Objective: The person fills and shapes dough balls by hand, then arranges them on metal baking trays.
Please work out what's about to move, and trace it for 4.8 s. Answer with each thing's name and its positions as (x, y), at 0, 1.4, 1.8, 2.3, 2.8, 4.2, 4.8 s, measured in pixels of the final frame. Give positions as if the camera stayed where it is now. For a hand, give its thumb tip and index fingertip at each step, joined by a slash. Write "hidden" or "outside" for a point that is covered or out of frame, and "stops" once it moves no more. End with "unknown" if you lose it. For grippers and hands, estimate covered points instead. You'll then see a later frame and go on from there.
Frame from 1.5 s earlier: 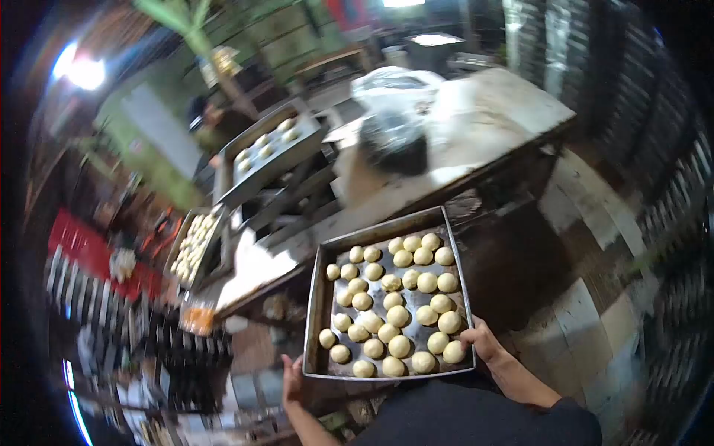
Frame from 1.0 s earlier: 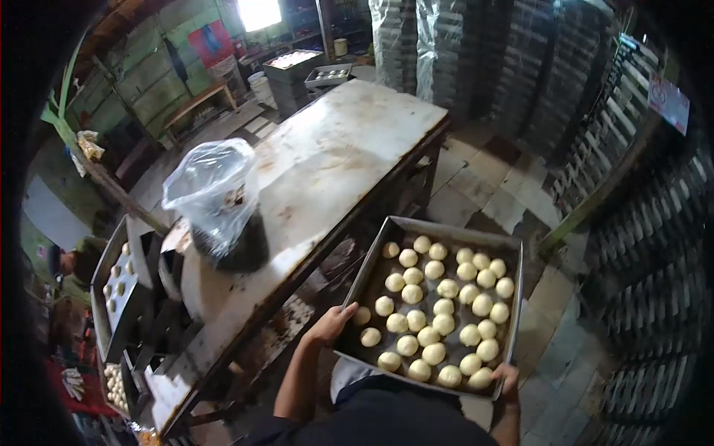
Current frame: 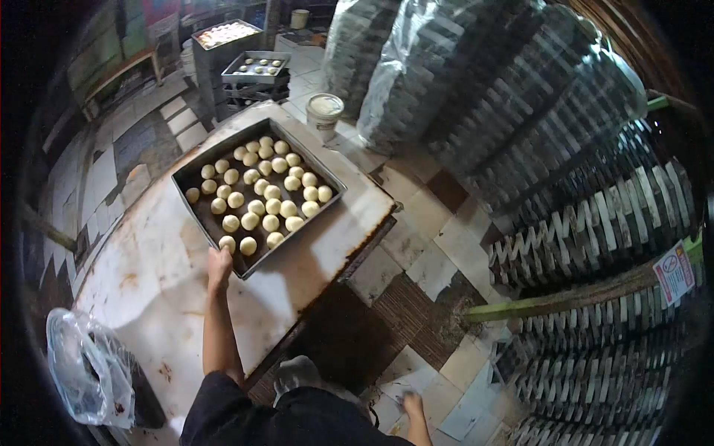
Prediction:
metal baking tray with nine dark circles: hidden (510, 363) (510, 363) (510, 363) (510, 365) (379, 423) (254, 392)
left hand: (225, 248)/(222, 251) (542, 288)/(540, 288) (556, 283)/(551, 283) (538, 313)/(533, 310) (540, 315)/(535, 311) outside (294, 445)/(301, 438)
right hand: (402, 392)/(401, 392) (456, 438)/(456, 433) (475, 414)/(471, 411) (495, 370)/(491, 373) (498, 373)/(493, 375) (458, 399)/(449, 397) (342, 371)/(323, 363)

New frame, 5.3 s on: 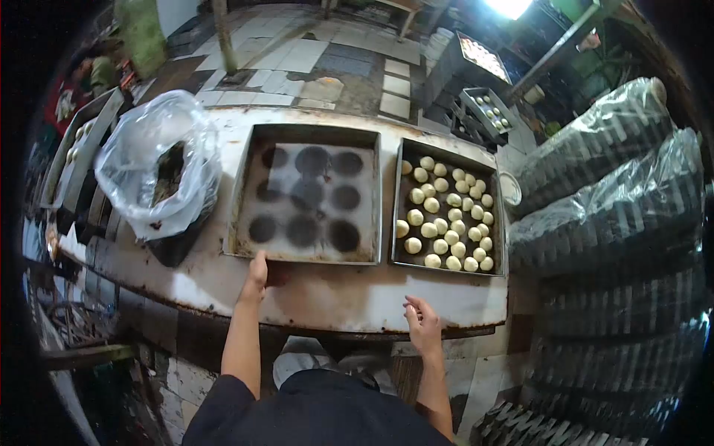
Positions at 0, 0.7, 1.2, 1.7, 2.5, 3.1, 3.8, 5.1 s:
metal baking tray with nine dark circles: (307, 195) (308, 180) stops
pale dough ball: hidden (433, 248) (467, 257) (257, 410) (172, 352) (162, 284) (178, 265) (393, 379)
left hand: (261, 253)/(276, 259) (457, 256)/(449, 250) (487, 260)/(478, 255) (255, 411)/(252, 402) (156, 342)/(164, 341) (149, 275)/(155, 283) (154, 265)/(168, 265) (417, 409)/(426, 389)
right hand: (411, 307)/(410, 297) (468, 291)/(477, 282) (477, 300)/(484, 294) (376, 346)/(375, 340) (135, 220)/(126, 209) (172, 183)/(172, 173) (149, 224)/(150, 218) (416, 401)/(425, 392)

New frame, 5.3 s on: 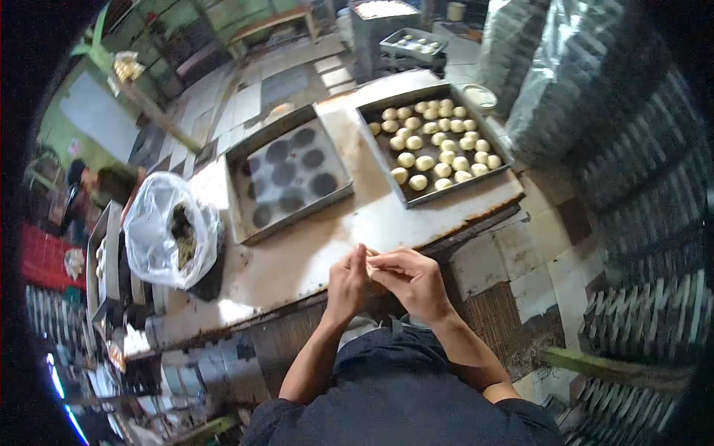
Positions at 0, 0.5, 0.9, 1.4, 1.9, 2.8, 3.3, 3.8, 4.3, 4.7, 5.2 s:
pale dough ball: (367, 265) (353, 235) (365, 228) (365, 255) (320, 182) stops
pale dough ball: (417, 182) (417, 182) (417, 182) (417, 182) (417, 182) (263, 266) (221, 303) (256, 257) (254, 257) (344, 232) (386, 207)
lump of green-brown filling: hidden hidden hidden hidden hidden hidden hidden (189, 227) (195, 270) (298, 244) hidden
left hand: (365, 253)/(377, 258) (291, 265)/(284, 244) (242, 250)/(246, 241) (247, 242)/(256, 226) (250, 266)/(248, 250) (241, 255)/(251, 251) (175, 303)/(180, 298) (175, 271)/(186, 264) (191, 274)/(200, 262) (298, 254)/(298, 236) (391, 219)/(376, 198)
right hand: (378, 271)/(377, 258) (335, 239)/(338, 231) (345, 220)/(350, 220) (344, 246)/(350, 240) (312, 183)/(312, 165) (254, 276)/(248, 265) (178, 238)/(179, 234) (189, 229)/(190, 224) (201, 273)/(191, 265) (303, 245)/(298, 226) (395, 221)/(392, 199)

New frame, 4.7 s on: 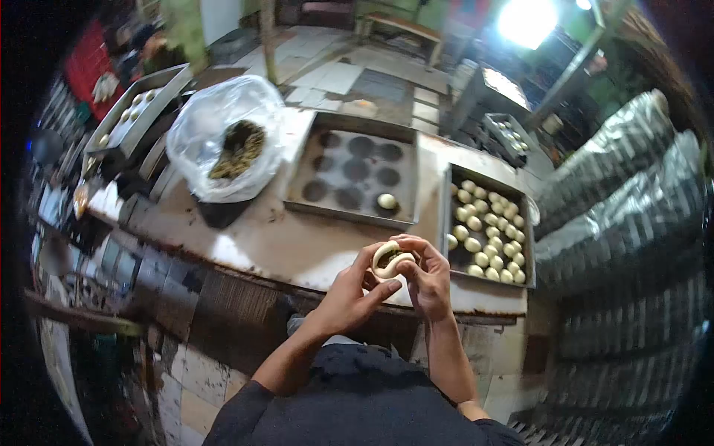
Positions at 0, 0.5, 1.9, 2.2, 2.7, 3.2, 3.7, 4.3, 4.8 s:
pale dough ball: (392, 261) (445, 268) (411, 291) (393, 292) (389, 177) stops
pale dough ball: (461, 233) (461, 233) (461, 233) (461, 233) (461, 233) (461, 233) (339, 228) (206, 214) (226, 203)
left hand: (388, 269)/(388, 252) (492, 296)/(487, 273) (321, 193)/(333, 182) (314, 204)/(328, 200) (312, 232)/(315, 222) (397, 272)/(395, 262) (337, 229)/(342, 226) (193, 210)/(202, 204) (204, 195)/(216, 194)
right hand: (393, 264)/(394, 243) (484, 297)/(491, 279) (396, 264)/(400, 264) (379, 266)/(390, 266) (382, 173)/(391, 161) (468, 233)/(471, 233) (360, 249)/(357, 238) (228, 149)/(232, 151) (241, 155)/(247, 152)

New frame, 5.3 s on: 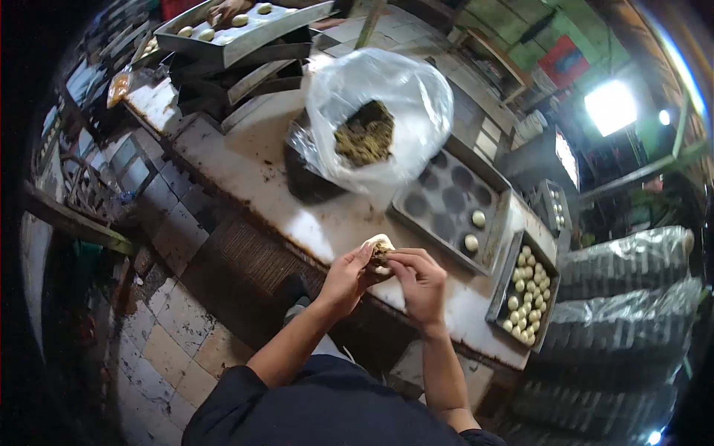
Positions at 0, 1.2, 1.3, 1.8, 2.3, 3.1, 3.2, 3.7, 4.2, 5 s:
pale dough ball: (378, 253) (488, 395) (476, 374) (425, 311) (454, 319) (444, 227) stops
pale dough ball: (513, 302) (513, 302) (513, 302) (513, 302) (513, 302) (513, 302) (513, 302) (513, 304) (478, 262) (305, 192)
left hand: (370, 245)/(388, 248) (507, 411)/(498, 409) (493, 395)/(484, 392) (439, 280)/(445, 264) (450, 251)/(454, 249) (445, 246)/(443, 239) (451, 252)/(449, 239) (502, 284)/(500, 271) (486, 267)/(484, 261) (298, 180)/(307, 182)
right hand: (393, 268)/(395, 253) (500, 420)/(505, 413) (486, 393)/(488, 385) (435, 306)/(439, 302) (456, 306)/(458, 305) (453, 240)/(465, 225) (461, 266)/(468, 250) (520, 307)/(521, 307) (492, 292)/(499, 278) (364, 126)/(364, 123)

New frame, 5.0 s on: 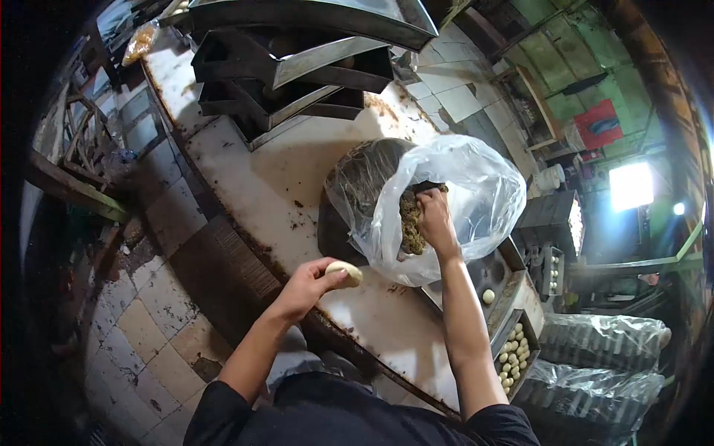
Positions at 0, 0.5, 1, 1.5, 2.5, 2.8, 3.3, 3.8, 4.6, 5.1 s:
pale dough ball: (344, 273) (401, 295) (415, 398) outside (442, 375) (443, 375) (437, 369) (490, 329) (479, 284) (479, 284)
pale dough ball: (486, 367) (486, 367) (486, 367) (486, 367) (486, 367) (486, 367) hidden hidden (486, 365) (463, 367)
lump of green-brown filling: hidden (426, 239) (423, 411) hidden hidden hidden hidden hidden hidden hidden
left hand: (344, 273)/(352, 273) (394, 299)/(405, 295) (415, 400)/(426, 394) outside (450, 413)/(463, 399) (433, 353)/(438, 344) (453, 342)/(457, 341) (440, 320)/(441, 319) (475, 397)/(472, 393) (470, 377)/(470, 371)
right hand: (421, 202)/(421, 196) (428, 238)/(425, 235) (429, 423)/(442, 410) outside (448, 385)/(455, 379) (446, 368)/(449, 370) (445, 365)/(449, 366) (499, 326)/(501, 323) (490, 370)/(491, 369) (485, 408)/(491, 403)

